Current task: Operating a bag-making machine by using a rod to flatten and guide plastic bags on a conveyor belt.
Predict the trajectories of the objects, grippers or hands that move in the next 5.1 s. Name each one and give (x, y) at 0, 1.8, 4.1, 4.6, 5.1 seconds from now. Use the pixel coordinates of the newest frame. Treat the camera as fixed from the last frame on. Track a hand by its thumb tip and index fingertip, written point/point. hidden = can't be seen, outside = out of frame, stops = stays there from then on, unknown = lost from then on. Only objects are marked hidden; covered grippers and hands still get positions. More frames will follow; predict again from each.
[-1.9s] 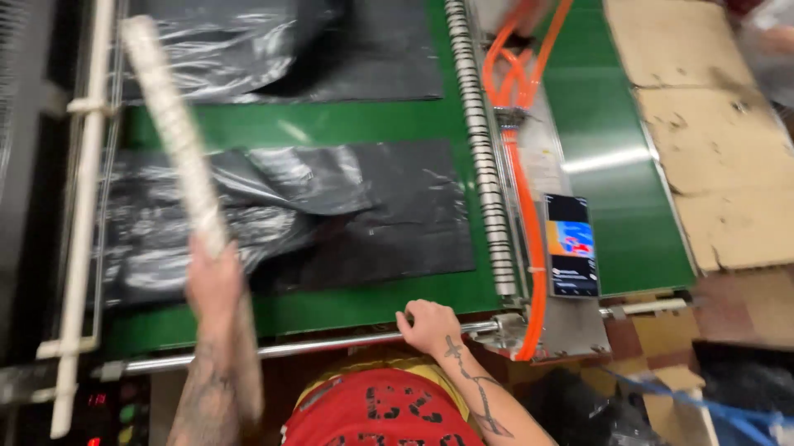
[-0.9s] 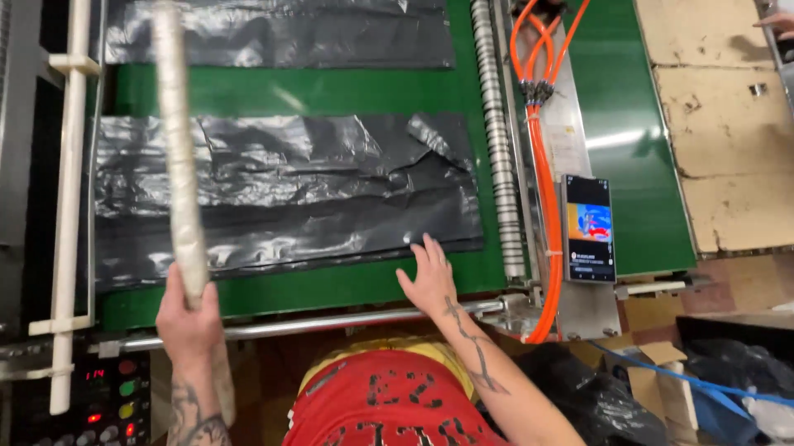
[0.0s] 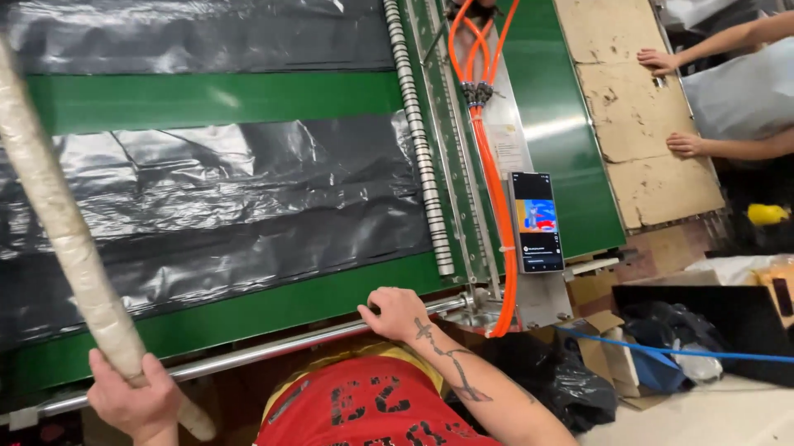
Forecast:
long white wrapped rod: (81, 266) (24, 250) outside (327, 91) (271, 199)
left hand: (150, 361)/(95, 351) outside outside (333, 118)/(317, 97) (282, 223)/(263, 200)
right hand: (360, 307)/(377, 316) (377, 321)/(374, 328) unknown

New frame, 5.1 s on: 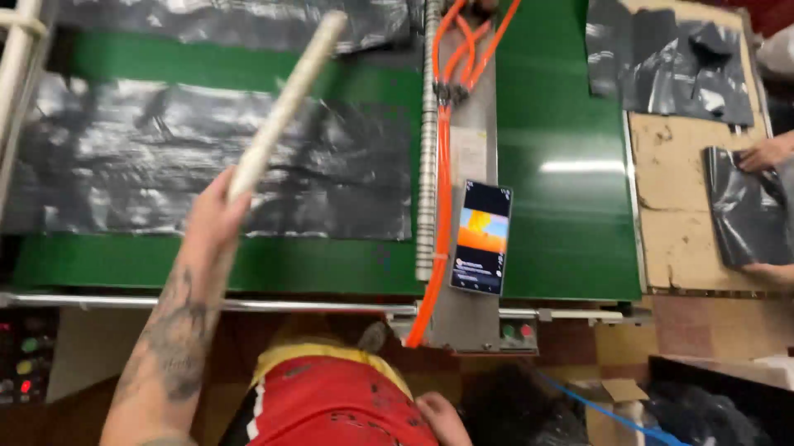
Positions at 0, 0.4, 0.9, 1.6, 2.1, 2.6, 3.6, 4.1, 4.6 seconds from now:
long white wrapped rod: (248, 173) (78, 179) (122, 44) (244, 127) outside (120, 87) (108, 226) outside (314, 115)
stack of black plastic bags: (211, 159) (211, 159) (211, 159) (210, 161) (205, 154) (213, 178) stops
left hand: (252, 197)/(243, 174) (112, 218)/(71, 198) (150, 86)/(123, 64) (237, 141)/(235, 121) outside (147, 104)/(117, 79) (130, 279)/(98, 256) (40, 136)/outside (314, 126)/(307, 106)
right hand: (412, 398)/(413, 410) (360, 355)/(337, 357) (311, 279)/(333, 262) (347, 238)/(371, 230) (388, 208)/(406, 200) (384, 210)/(408, 197) (298, 278)/(315, 247) (303, 282)/(318, 254) (309, 273)/(319, 256)

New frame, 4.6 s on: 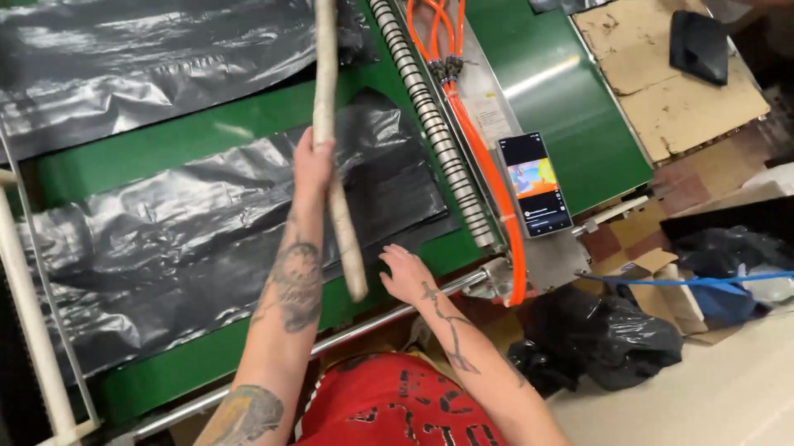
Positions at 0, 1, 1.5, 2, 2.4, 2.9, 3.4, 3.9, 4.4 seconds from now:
long white wrapped rod: (324, 130) (94, 313) (311, 142) (261, 239) (192, 323) (96, 225) (354, 136) (218, 322) (93, 284)
left hand: (331, 140)/(312, 126) (139, 326)/(91, 326) (321, 162)/(299, 143) (273, 252)/(250, 226) (227, 354)/(188, 349) (128, 233)/(107, 227) (361, 138)/(346, 124) (239, 340)/(207, 322) (134, 309)/(92, 300)

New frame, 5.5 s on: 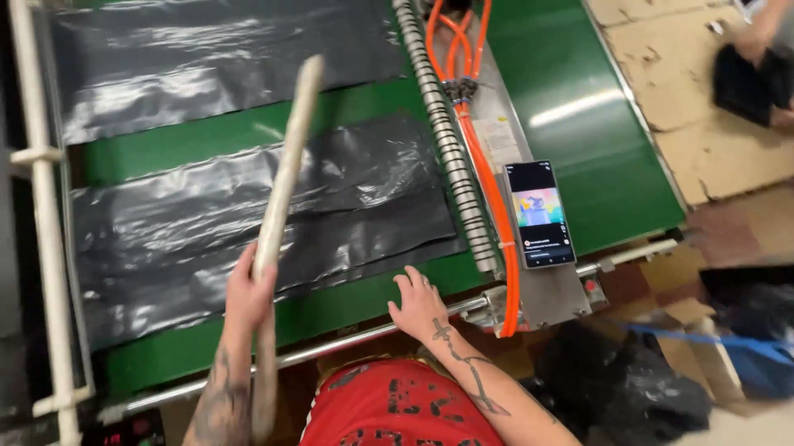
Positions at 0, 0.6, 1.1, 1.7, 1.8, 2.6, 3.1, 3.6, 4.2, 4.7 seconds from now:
long white wrapped rod: (268, 245) (105, 289) (367, 130) (292, 212) (264, 257) (266, 175) (371, 150) (190, 287) (132, 245) (214, 213)
left hand: (277, 268)/(260, 242) (144, 309)/(108, 298) (378, 167)/(360, 141) (301, 236)/(282, 213) (279, 282)/(251, 261) (279, 184)/(257, 175) (384, 168)/(362, 144) (229, 321)/(190, 302) (129, 217)/(109, 216) (229, 226)/(209, 201)
right hand: (391, 304)/(396, 280) (386, 305)/(393, 282) (390, 305)/(400, 302) (393, 304)/(404, 304) (394, 306)/(406, 306) (395, 311)/(408, 312) (388, 304)/(399, 303) (395, 308)/(409, 310) (396, 306)/(413, 313) (397, 305)/(414, 315)

